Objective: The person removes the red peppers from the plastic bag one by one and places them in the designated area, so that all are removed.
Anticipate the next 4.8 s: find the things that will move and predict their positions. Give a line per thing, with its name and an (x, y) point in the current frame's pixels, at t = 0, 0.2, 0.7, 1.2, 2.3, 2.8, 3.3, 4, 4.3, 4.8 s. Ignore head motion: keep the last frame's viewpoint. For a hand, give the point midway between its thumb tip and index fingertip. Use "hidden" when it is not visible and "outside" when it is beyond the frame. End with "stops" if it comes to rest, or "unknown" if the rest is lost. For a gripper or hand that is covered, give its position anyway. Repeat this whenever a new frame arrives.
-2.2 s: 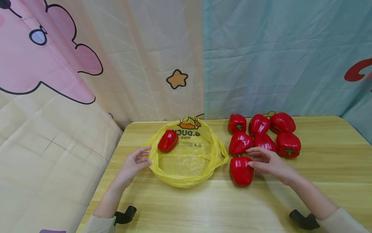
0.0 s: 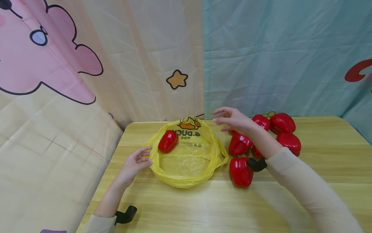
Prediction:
right hand: (213, 117) (208, 117) (194, 120) (184, 126) (170, 134) stops

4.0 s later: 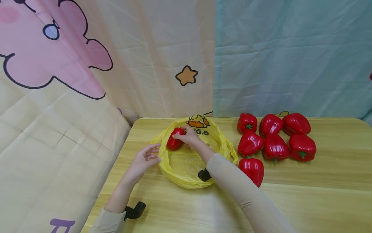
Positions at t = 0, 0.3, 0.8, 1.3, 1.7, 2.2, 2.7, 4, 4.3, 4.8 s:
red bell pepper: (176, 138) (176, 140) (177, 140) (180, 140) (183, 140) (185, 138) (188, 140) (209, 134) (218, 133) (230, 133)
right hand: (175, 133) (175, 134) (176, 134) (178, 134) (182, 133) (185, 132) (188, 132) (211, 126) (220, 125) (232, 125)

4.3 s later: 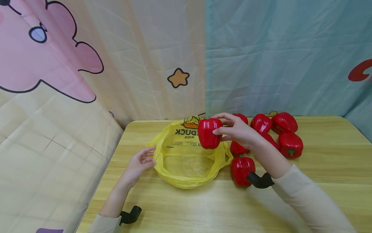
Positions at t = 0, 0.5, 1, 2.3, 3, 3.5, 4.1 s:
red bell pepper: (210, 133) (221, 133) (238, 137) (267, 163) (272, 174) (270, 176) (269, 174)
right hand: (212, 126) (223, 126) (240, 129) (271, 155) (277, 167) (274, 169) (272, 167)

